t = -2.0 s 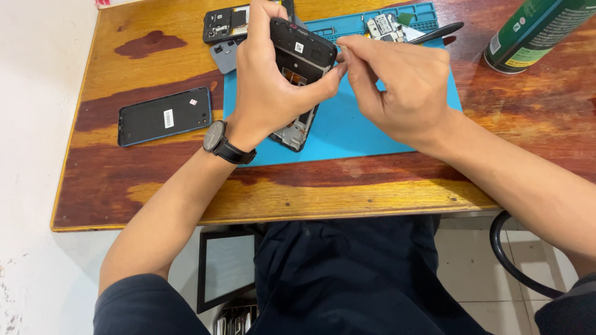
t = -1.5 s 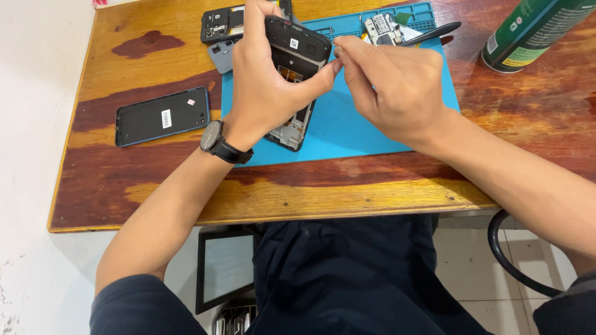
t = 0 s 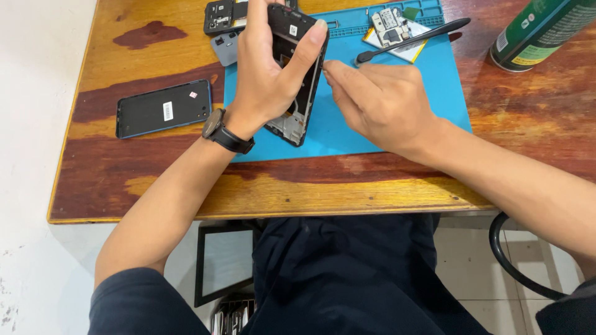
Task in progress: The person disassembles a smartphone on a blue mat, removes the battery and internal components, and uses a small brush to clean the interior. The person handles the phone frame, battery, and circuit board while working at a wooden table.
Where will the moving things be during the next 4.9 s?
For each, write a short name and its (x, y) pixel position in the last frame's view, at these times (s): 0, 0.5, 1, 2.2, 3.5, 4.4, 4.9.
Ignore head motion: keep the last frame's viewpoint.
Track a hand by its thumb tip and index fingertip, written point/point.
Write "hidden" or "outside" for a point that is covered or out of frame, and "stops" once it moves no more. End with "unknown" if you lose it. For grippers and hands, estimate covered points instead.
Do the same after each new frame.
opened smartphone frame: (293, 76) (295, 77) (294, 78) (288, 70) (285, 98) (283, 86) (298, 95)
small black brush: (414, 39) (414, 39) (414, 39) (414, 39) (405, 25) (375, 14) (350, 101)
left hand: (320, 29)/(293, 17) (315, 35)/(298, 20) (316, 42)/(301, 24) (301, 13)/(289, 1) (326, 90)/(290, 33) (329, 116)/(326, 53) (268, 126)/(278, 70)
right hand: (333, 75)/(331, 63) (329, 77)/(326, 68) (330, 74)/(328, 69) (317, 102)/(314, 92) (388, 35)/(391, 25) (387, 28)/(385, 14) (346, 107)/(342, 102)

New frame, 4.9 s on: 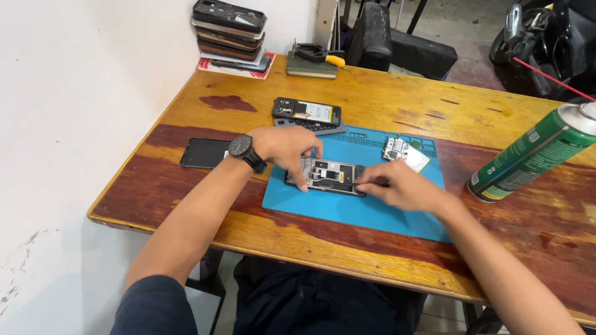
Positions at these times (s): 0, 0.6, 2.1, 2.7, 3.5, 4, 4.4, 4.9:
opened smartphone frame: (326, 176) (336, 177) (340, 176) (335, 177) (333, 178) (333, 177) (333, 180) (349, 148)
small black brush: (377, 182) (367, 180) (381, 174) (377, 165) (349, 185) (347, 180) (349, 176) (381, 145)
left hand: (299, 192)/(314, 156) (313, 193)/(322, 159) (318, 195)/(324, 157) (300, 167)/(303, 155) (308, 167)/(317, 159) (310, 178)/(309, 158) (312, 182)/(315, 158) (337, 132)/(336, 105)
right hand: (361, 191)/(358, 188) (379, 185)/(381, 185) (386, 179)/(391, 182) (382, 172)/(386, 171) (341, 207)/(338, 167) (339, 197)/(346, 159) (342, 214)/(357, 169) (360, 149)/(372, 155)

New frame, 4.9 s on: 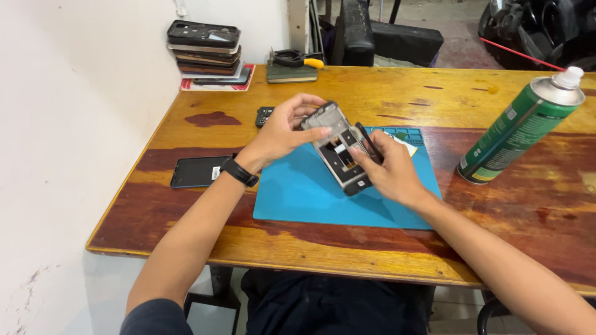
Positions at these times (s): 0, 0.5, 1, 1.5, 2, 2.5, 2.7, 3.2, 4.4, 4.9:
opened smartphone frame: (339, 149) (333, 159) (334, 161) (333, 161) (334, 162) (336, 163) (336, 163) (336, 161) (330, 159) (331, 157)
small black brush: (371, 144) (378, 148) (382, 149) (380, 150) (381, 153) (381, 153) (381, 153) (382, 152) (368, 158) (369, 159)
left hand: (326, 134)/(324, 106) (338, 142)/(335, 133) (341, 145)/(340, 134) (343, 146)/(339, 135) (345, 148)/(341, 135) (346, 151)/(343, 137) (347, 153)/(344, 136) (347, 149)/(344, 132) (337, 141)/(334, 131) (336, 140)/(331, 132)
right hand: (350, 149)/(363, 154) (355, 153)/(350, 152) (357, 152)/(352, 154) (356, 152)/(353, 154) (357, 152)/(358, 158) (358, 152)/(366, 168) (359, 150)/(370, 169) (360, 144)/(361, 161) (358, 165)/(347, 146) (359, 168)/(348, 146)

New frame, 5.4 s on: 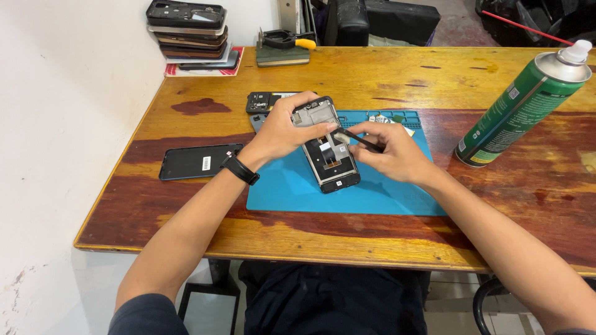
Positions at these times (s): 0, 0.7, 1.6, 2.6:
small black brush: (365, 142) (368, 142) (385, 145) (374, 144)
right hand: (352, 150)/(345, 139) (357, 144)/(353, 143) (366, 159)/(354, 154) (366, 166)/(360, 167)

